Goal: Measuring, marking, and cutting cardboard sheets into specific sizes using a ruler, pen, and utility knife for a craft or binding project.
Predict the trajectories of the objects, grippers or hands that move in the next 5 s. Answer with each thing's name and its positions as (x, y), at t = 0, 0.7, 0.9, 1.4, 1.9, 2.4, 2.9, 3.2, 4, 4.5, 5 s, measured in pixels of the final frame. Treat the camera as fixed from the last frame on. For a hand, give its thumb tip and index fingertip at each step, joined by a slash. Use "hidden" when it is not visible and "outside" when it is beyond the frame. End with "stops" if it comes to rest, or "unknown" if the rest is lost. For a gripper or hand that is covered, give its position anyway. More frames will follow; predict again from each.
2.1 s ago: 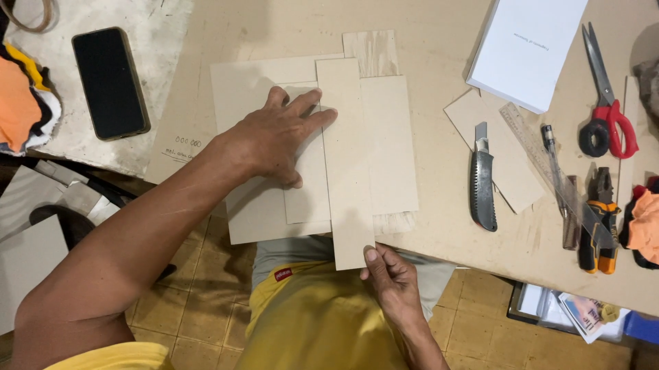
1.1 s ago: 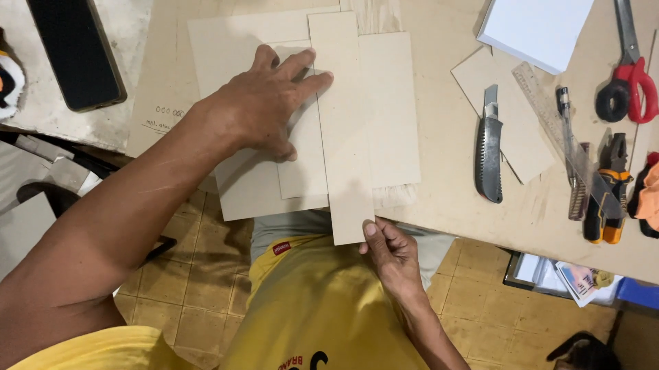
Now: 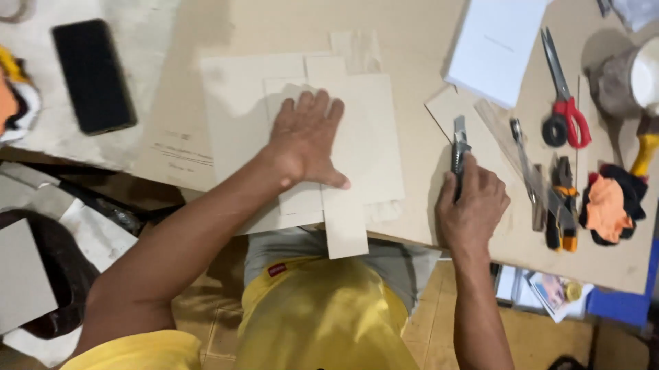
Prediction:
gray utility knife: (459, 159) (371, 117) (358, 109) (352, 106) (355, 134) (367, 225) (392, 244) (372, 145) (349, 111) (359, 177) (368, 240)
right hand: (450, 176)/(469, 154) (371, 130)/(380, 103) (361, 123)/(367, 95) (355, 122)/(358, 93) (361, 154)/(359, 121) (366, 251)/(373, 211) (385, 264)/(399, 231) (372, 163)/(382, 129) (353, 124)/(354, 94) (363, 202)/(366, 166) (366, 273)/(375, 234)

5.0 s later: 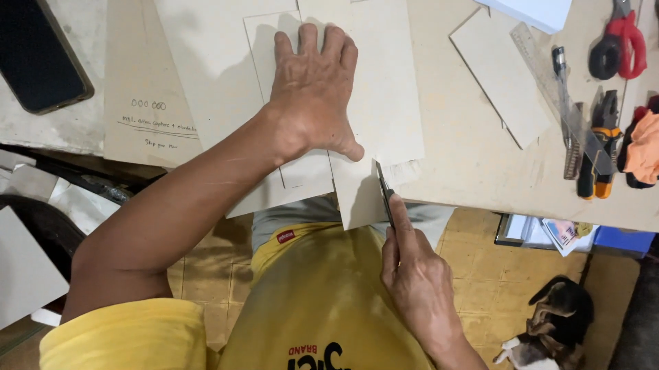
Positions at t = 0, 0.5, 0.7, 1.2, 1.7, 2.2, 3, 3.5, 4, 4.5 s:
gray utility knife: (389, 208) (391, 217) (416, 213) (365, 53) (361, 48) (374, 106) (401, 229) (371, 55) (364, 54) (377, 111)
right hand: (388, 240)/(397, 200) (391, 248)/(400, 209) (413, 240)/(425, 200) (366, 80)/(373, 38) (364, 72)/(367, 29) (377, 134)/(377, 90) (404, 253)/(415, 213) (371, 85)/(377, 41) (367, 80)/(372, 38) (380, 134)/(379, 88)

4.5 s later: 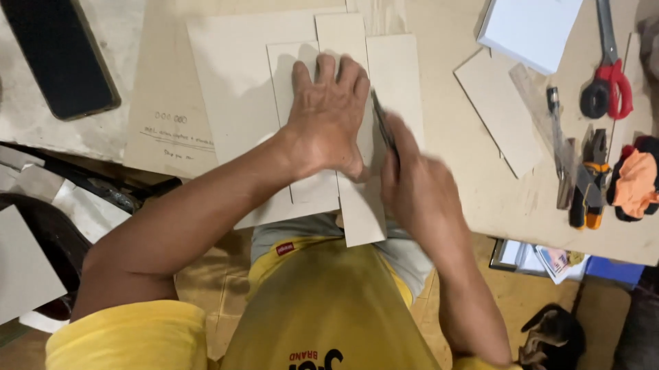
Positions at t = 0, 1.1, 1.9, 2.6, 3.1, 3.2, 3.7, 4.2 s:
gray utility knife: (387, 135) (392, 109) (381, 102) (393, 232) (404, 151) (389, 113) (373, 80) (383, 145)
right hand: (389, 156)/(389, 114) (390, 135)/(398, 99) (384, 123)/(385, 81) (389, 263)/(399, 225) (400, 179)/(413, 141) (388, 143)/(399, 106) (370, 104)/(377, 65) (384, 167)/(387, 126)

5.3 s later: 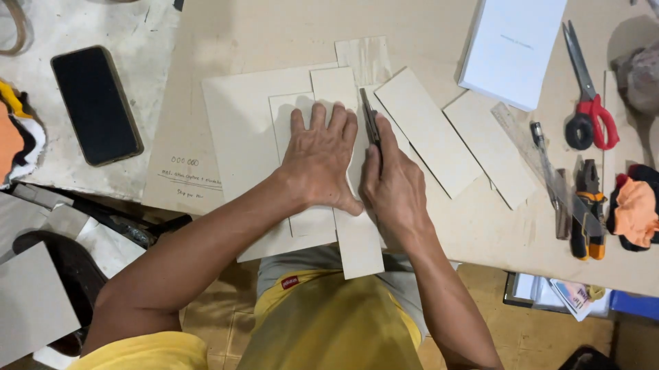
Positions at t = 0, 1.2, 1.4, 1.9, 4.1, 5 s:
long cardboard strip: (348, 173) (349, 167) (349, 164) (349, 176) (430, 140) (430, 140)
gray utility knife: (372, 129) (391, 266) (409, 239) (411, 218) (503, 202) (503, 202)
ballpoint pen: (546, 164) (546, 164) (546, 164) (546, 164) (353, 219) (334, 227)
small cardboard sheet: (320, 163) (320, 163) (320, 163) (320, 163) (290, 161) (291, 173)
left hand: (356, 214)/(351, 119) (360, 214)/(350, 121) (357, 213)/(348, 120) (358, 217)/(349, 119) (282, 106)/(268, 104) (270, 104)/(259, 109)
right hand: (375, 151)/(379, 118) (393, 291)/(399, 251) (405, 270)/(416, 231) (420, 241)/(423, 207) (363, 234)/(361, 211) (330, 242)/(327, 215)

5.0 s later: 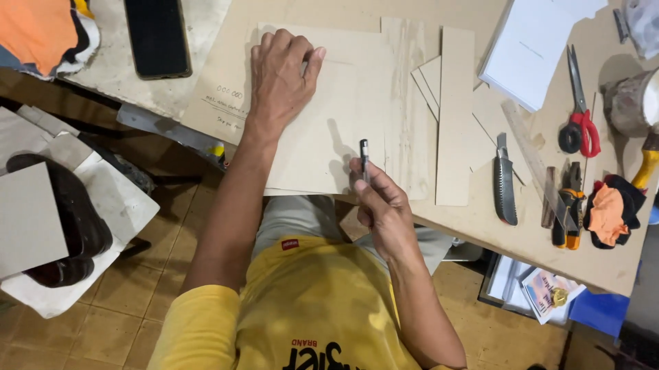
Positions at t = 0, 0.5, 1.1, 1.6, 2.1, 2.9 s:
ballpoint pen: (364, 168) (443, 164) (377, 141) (408, 136) (394, 134) (479, 147)
small cardboard sheet: (321, 125) (284, 118) (294, 135) (286, 134) (284, 128) (307, 129)
left hand: (321, 52)/(307, 58) (264, 14)/(274, 49) (303, 37)/(314, 80) (297, 62)/(307, 76) (296, 59)/(302, 73) (323, 39)/(323, 58)
right hand: (357, 184)/(355, 162) (442, 139)/(407, 139) (353, 141)/(350, 146) (400, 125)/(391, 134) (378, 125)/(369, 131) (478, 138)/(444, 165)

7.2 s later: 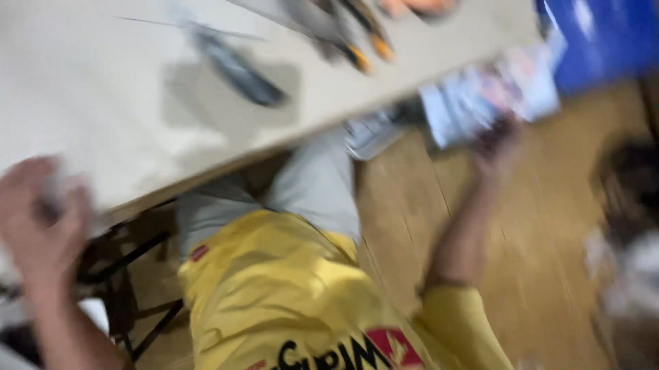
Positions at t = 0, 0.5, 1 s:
metal ruler with dark handle: hidden (458, 104) (488, 118)
right hand: (499, 112)/(498, 105) (460, 101)/(455, 103) (495, 151)/(491, 159)

